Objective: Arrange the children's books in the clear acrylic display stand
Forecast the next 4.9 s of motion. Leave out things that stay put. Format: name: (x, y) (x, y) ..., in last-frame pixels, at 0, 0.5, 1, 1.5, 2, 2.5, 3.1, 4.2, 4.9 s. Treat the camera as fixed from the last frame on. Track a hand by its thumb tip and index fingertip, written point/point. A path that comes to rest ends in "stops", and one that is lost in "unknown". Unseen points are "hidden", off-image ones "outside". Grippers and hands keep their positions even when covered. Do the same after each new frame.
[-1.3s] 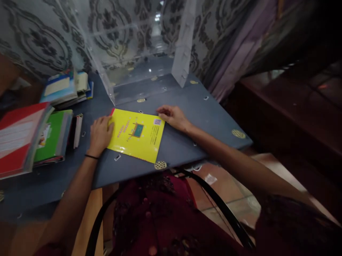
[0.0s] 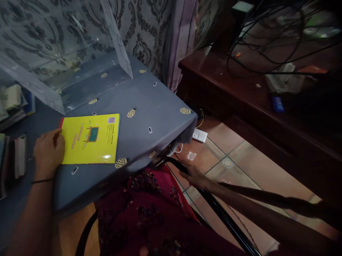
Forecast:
yellow children's workbook: (90, 139) (97, 140) (105, 136) (106, 139) (106, 139) (106, 139) (106, 136) (115, 136) (111, 137)
clear acrylic display stand: (67, 60) (67, 60) (67, 60) (71, 59) (71, 58) (66, 52) (57, 45) stops
left hand: (61, 135)/(64, 129) (60, 138)/(64, 133) (61, 143)/(66, 143) (62, 116)/(55, 107) (66, 118)/(65, 109) (65, 119)/(63, 109) (68, 128)/(72, 128) (103, 125)/(103, 117) (64, 136)/(69, 129)
right hand: (177, 171)/(175, 162) (178, 170)/(175, 162) (144, 136)/(140, 137) (119, 69)/(124, 69) (122, 74)/(125, 72) (123, 77)/(125, 70) (79, 129)/(68, 123) (108, 117)/(105, 111) (109, 116)/(104, 110)

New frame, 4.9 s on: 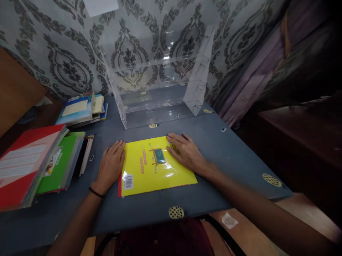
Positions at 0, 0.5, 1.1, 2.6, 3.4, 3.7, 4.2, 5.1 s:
yellow children's workbook: (155, 164) (154, 163) (153, 164) (167, 168) (166, 167) (166, 167) (164, 166) (167, 169)
left hand: (124, 151)/(127, 143) (125, 151)/(125, 144) (125, 151)/(128, 145) (134, 151)/(141, 143) (140, 174)/(155, 168) (143, 185)/(160, 176) (143, 186)/(161, 176) (151, 183)/(159, 179)
right hand: (169, 147)/(164, 138) (169, 152)/(164, 143) (177, 188)/(171, 165) (153, 153)/(149, 142) (165, 143)/(161, 136) (166, 155)/(162, 144) (180, 201)/(167, 188) (137, 151)/(134, 142)

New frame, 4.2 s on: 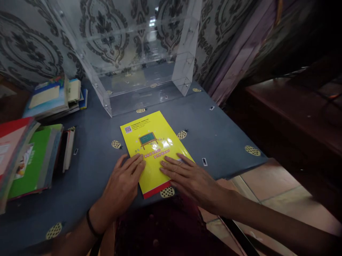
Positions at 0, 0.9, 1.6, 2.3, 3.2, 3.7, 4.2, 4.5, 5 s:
yellow children's workbook: (155, 151) (158, 152) (158, 154) (150, 151) (151, 153) (149, 152) (148, 122) (146, 139) (145, 140)
left hand: (133, 172)/(151, 160) (141, 169)/(150, 163) (142, 150)/(145, 146) (124, 165)/(121, 168) (132, 145)/(125, 141) (134, 145)/(128, 137) (110, 146)/(130, 138) (133, 172)/(138, 159) (128, 160)/(135, 153)
right hand: (170, 181)/(157, 171) (125, 139)/(120, 130) (155, 128)/(151, 117) (117, 149)/(107, 147) (178, 140)/(170, 127) (190, 164)/(179, 152) (181, 128)/(171, 111) (189, 132)/(178, 128) (143, 139)/(135, 128)

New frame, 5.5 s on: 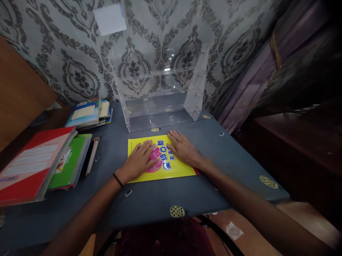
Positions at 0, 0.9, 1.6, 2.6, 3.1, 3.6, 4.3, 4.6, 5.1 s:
yellow children's workbook: (160, 157) (158, 157) (158, 165) (161, 161) (159, 162) (161, 162) (160, 159) (153, 146) (150, 143)
left hand: (157, 159)/(155, 146) (150, 176)/(149, 157) (136, 155)/(139, 150) (138, 156)/(138, 150) (138, 157)/(138, 150) (140, 153)/(138, 141) (146, 153)/(148, 144) (134, 141)/(135, 130) (130, 138)/(132, 130)
right hand: (167, 145)/(165, 134) (171, 147)/(166, 138) (178, 175)/(180, 178) (158, 144)/(155, 136) (182, 165)/(173, 152) (181, 167)/(172, 153) (179, 159)/(176, 143) (173, 142)/(169, 139) (166, 137)/(163, 135)

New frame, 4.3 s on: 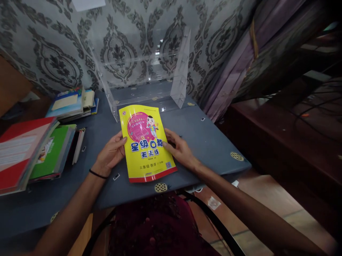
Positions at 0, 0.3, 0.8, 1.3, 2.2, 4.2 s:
yellow children's workbook: (146, 143) (138, 130) (135, 127) (134, 132) (133, 134) outside
left hand: (131, 137)/(134, 130) (119, 127)/(119, 116) (116, 125)/(119, 118) (112, 124)/(126, 126) (116, 122)/(125, 124) unknown
right hand: (163, 142)/(161, 128) (156, 126)/(153, 124) (151, 122)/(149, 121) (150, 121)/(146, 125) (148, 130)/(141, 127) (127, 7)/outside

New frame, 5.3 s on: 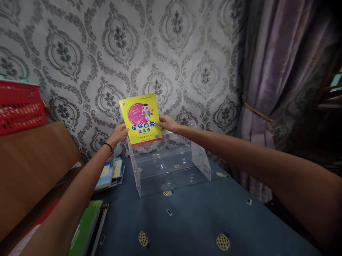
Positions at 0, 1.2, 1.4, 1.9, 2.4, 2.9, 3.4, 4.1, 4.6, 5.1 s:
red book with white panel: (37, 228) (37, 228) (37, 228) (37, 228) (37, 228) (37, 228) (37, 228) (37, 228) outside outside
blue book with cream label: (105, 173) (105, 173) (105, 173) (105, 173) (96, 176) (98, 176) (102, 172) stops
left hand: (129, 130)/(130, 129) (131, 131)/(131, 132) (131, 130)/(130, 132) (119, 130)/(120, 134) (99, 170)/(96, 173) (103, 188)/(105, 173) (103, 178)/(107, 170) (83, 187)/(85, 180) (72, 206)/(74, 196) unknown
right hand: (153, 124)/(152, 123) (154, 123)/(156, 122) (156, 122)/(157, 121) (162, 120)/(162, 117) (152, 218)/(148, 225) (144, 225)/(138, 228) (145, 223)/(138, 227) (143, 223)/(138, 228) stops

